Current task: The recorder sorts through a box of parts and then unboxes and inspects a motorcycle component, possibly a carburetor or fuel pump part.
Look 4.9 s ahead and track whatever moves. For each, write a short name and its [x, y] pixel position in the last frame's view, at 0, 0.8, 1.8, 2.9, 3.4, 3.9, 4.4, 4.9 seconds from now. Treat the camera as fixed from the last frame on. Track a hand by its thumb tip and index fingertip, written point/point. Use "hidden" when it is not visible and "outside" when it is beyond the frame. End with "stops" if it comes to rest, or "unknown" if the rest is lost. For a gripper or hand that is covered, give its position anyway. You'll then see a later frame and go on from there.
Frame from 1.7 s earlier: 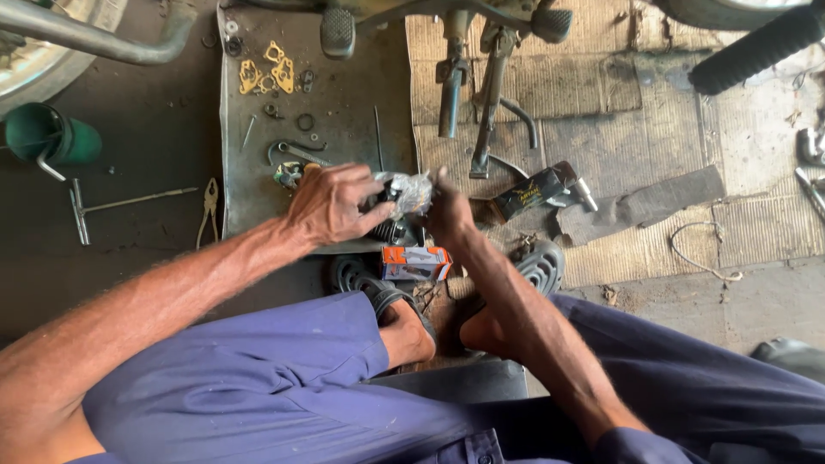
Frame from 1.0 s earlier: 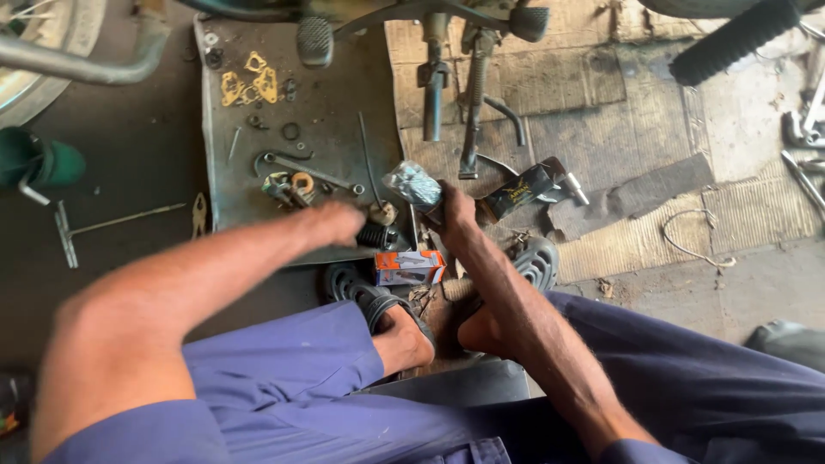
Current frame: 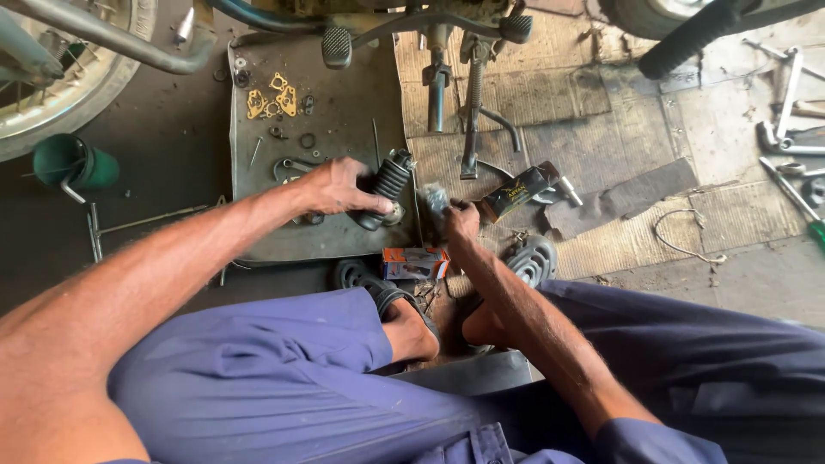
plastic-wrapped footrest: [436, 202] [418, 202] hidden hidden hidden hidden hidden [431, 222]
black ribbed rubber footrest: [387, 184] [349, 204] [323, 207] [402, 186] [390, 191] [387, 202] [384, 208] [362, 211]
left hand: [387, 212]/[364, 199] [368, 212]/[359, 185] [335, 164]/[345, 109] [354, 172]/[379, 137] [369, 189]/[367, 140] [373, 176]/[355, 147] [380, 181]/[361, 144] [365, 194]/[352, 157]
right hand: [447, 206]/[453, 202] [424, 184]/[436, 173] [363, 176]/[339, 166] [386, 189]/[389, 158] [383, 188]/[379, 165] [388, 174]/[370, 174] [385, 176]/[361, 177] [432, 142]/[414, 134]

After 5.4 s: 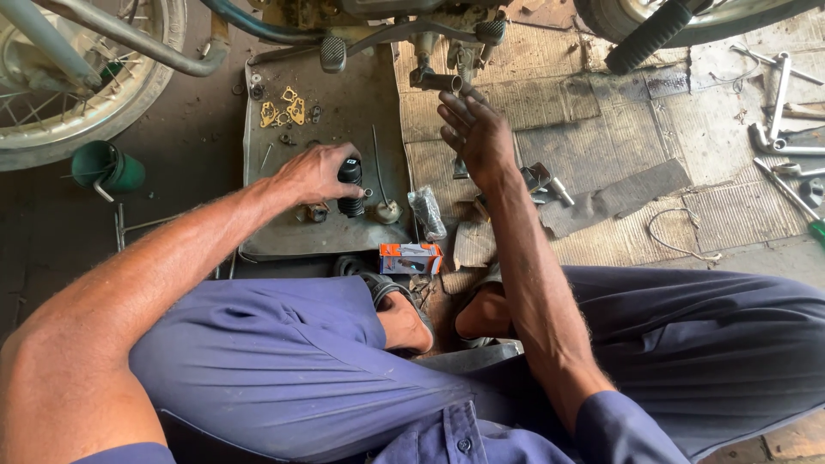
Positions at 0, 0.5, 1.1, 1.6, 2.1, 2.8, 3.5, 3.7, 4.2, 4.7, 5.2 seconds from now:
plastic-wrapped footrest: [427, 213] [427, 213] [424, 205] [416, 190] [406, 188] [398, 190] [385, 173] [389, 158] [391, 144] [398, 135] [402, 125]
black ribbed rubber footrest: [349, 184] [347, 187] [337, 198] [333, 199] [332, 198] [331, 200] [328, 199] stops
bare metal footpeg bar: [440, 82] [424, 103] stops
left hand: [359, 195]/[352, 159] [353, 200]/[351, 165] [331, 209]/[332, 174] [325, 211]/[328, 173] [324, 211]/[328, 174] [322, 212]/[326, 175] [318, 210]/[327, 171] [317, 211]/[327, 171] [316, 211]/[323, 175] stops
right hand: [473, 100]/[461, 83] [453, 135]/[445, 133] [424, 225]/[435, 209] [419, 176]/[411, 180] [413, 190]/[398, 173] [406, 212]/[384, 170] [389, 202]/[377, 164] [386, 180]/[384, 138] [380, 166]/[393, 122] [381, 156]/[394, 117] [382, 152]/[400, 109]

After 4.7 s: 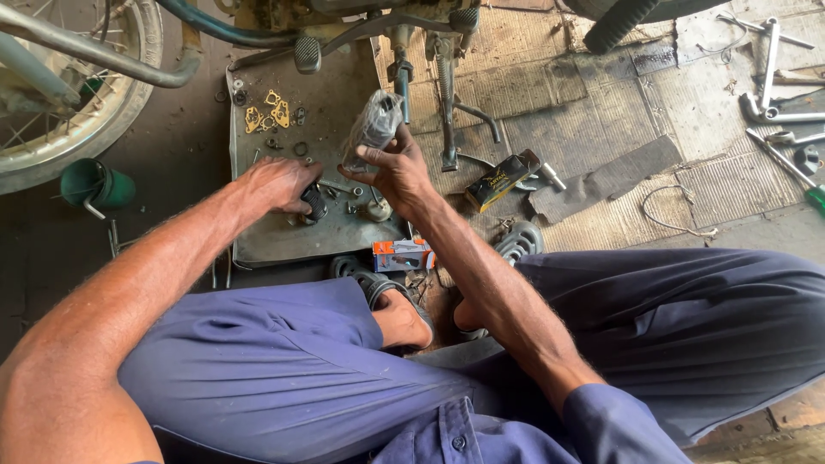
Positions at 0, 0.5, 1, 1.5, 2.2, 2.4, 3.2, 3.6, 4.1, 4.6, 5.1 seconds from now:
plastic-wrapped footrest: [374, 129] [376, 118] [386, 112] [385, 108] [433, 69] [480, 59] [604, 75] [666, 72] [651, 81] [713, 68] [757, 16]
long folding rubber passenger footpeg: [619, 23] [619, 23] [619, 23] [619, 23] [619, 23] [619, 23] [619, 23] outside [666, 5] [709, 1] hidden
right hand: [361, 152]/[372, 112] [362, 147]/[377, 103] [369, 138]/[386, 95] [375, 131]/[387, 96] [419, 91]/[429, 64] [465, 70]/[477, 45] [601, 66]/[599, 48] [684, 40]/[678, 29] [662, 52]/[659, 49] [716, 53]/[741, 20] [786, 21]/[775, 23]

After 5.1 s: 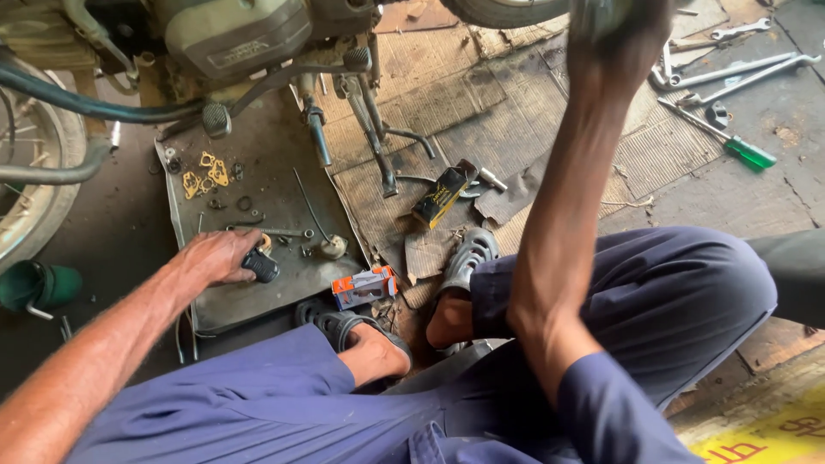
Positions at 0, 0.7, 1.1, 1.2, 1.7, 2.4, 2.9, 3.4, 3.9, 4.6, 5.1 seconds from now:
plastic-wrapped footrest: [606, 19] [417, 165] [397, 183] [398, 181] [402, 208] stops
black ribbed rubber footrest: [259, 266] [277, 263] [285, 262] [285, 263] [286, 252] [308, 237] [357, 217] [355, 234] stops
steel pliers: hidden hidden hidden hidden hidden hidden [177, 317] [177, 317] [197, 339] [484, 33] [541, 94]
left hand: [253, 279]/[254, 243] [265, 276]/[269, 243] [269, 274]/[279, 241] [269, 275]/[282, 243] [267, 261]/[277, 234] [292, 246]/[315, 220] [346, 224]/[331, 206] [222, 295]/[194, 301] [212, 325]/[207, 332] [480, 103]/[470, 99] [533, 100]/[517, 111]
right hand: [637, 17]/[628, 20] [411, 181]/[419, 177] [393, 203]/[406, 194] [392, 201]/[402, 195] [427, 156]/[426, 150] [392, 153]/[387, 147] [410, 143]/[407, 137] [442, 110]/[440, 101] [475, 119]/[471, 108] [461, 174]/[473, 101] [519, 144]/[535, 106]

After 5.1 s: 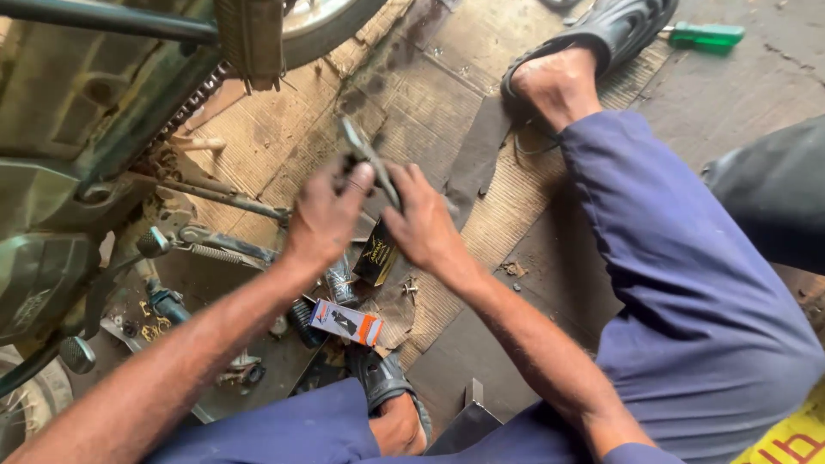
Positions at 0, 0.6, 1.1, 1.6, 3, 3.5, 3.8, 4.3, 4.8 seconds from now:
steel pliers: [369, 161] [344, 159] [294, 157] [301, 137] [302, 112] [297, 118] [296, 117] [327, 222] [259, 128]
left hand: [366, 168]/[366, 174] [331, 221]/[332, 213] [300, 217]/[314, 187] [321, 199]/[318, 158] [315, 166]/[314, 175] [295, 160]/[281, 162] [291, 169]/[269, 170] [311, 240]/[302, 227] [240, 174]/[236, 164]
right hand: [391, 206]/[387, 153] [335, 183]/[351, 144] [303, 75]/[294, 51] [317, 69]/[303, 61] [286, 156]/[302, 169] [279, 151]/[266, 162] [276, 153]/[255, 163] [337, 204]/[334, 204] [307, 74]/[301, 52]

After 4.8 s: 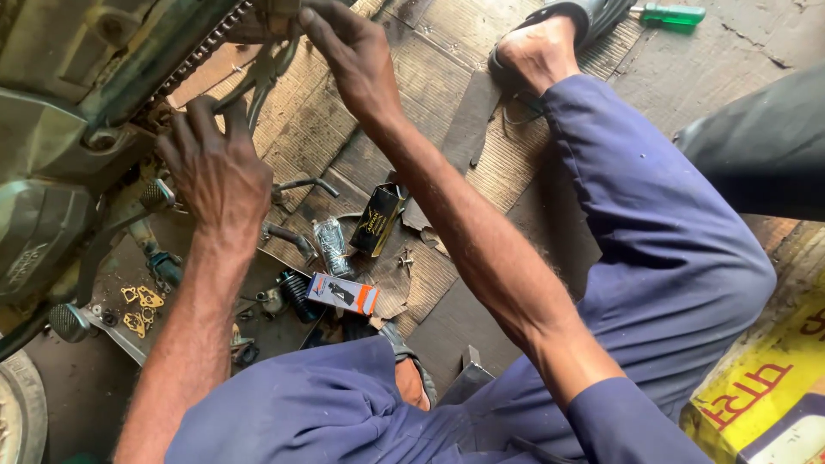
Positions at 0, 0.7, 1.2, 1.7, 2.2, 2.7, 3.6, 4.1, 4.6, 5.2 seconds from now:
steel pliers: [262, 77] [281, 77] [290, 81] [295, 79] [310, 74] [306, 79] [313, 95] [298, 84] [303, 79] [300, 68]
left hand: [240, 127]/[236, 118] [243, 117]/[243, 127] [268, 138]/[274, 160] [288, 139]/[301, 140] [314, 134]/[327, 140] [316, 161]/[330, 156] [322, 176]/[342, 146] [312, 151]/[322, 123] [316, 137]/[316, 102] [302, 114]/[275, 98]
right hand: [311, 21]/[302, 4] [311, 17]/[312, 27] [324, 22]/[305, 44] [267, 139]/[268, 127] [296, 117]/[310, 107] [329, 1]/[312, 1] [317, 19]/[312, 21] [316, 15]/[311, 21] [326, 20]/[303, 32] [285, 75]/[290, 76]

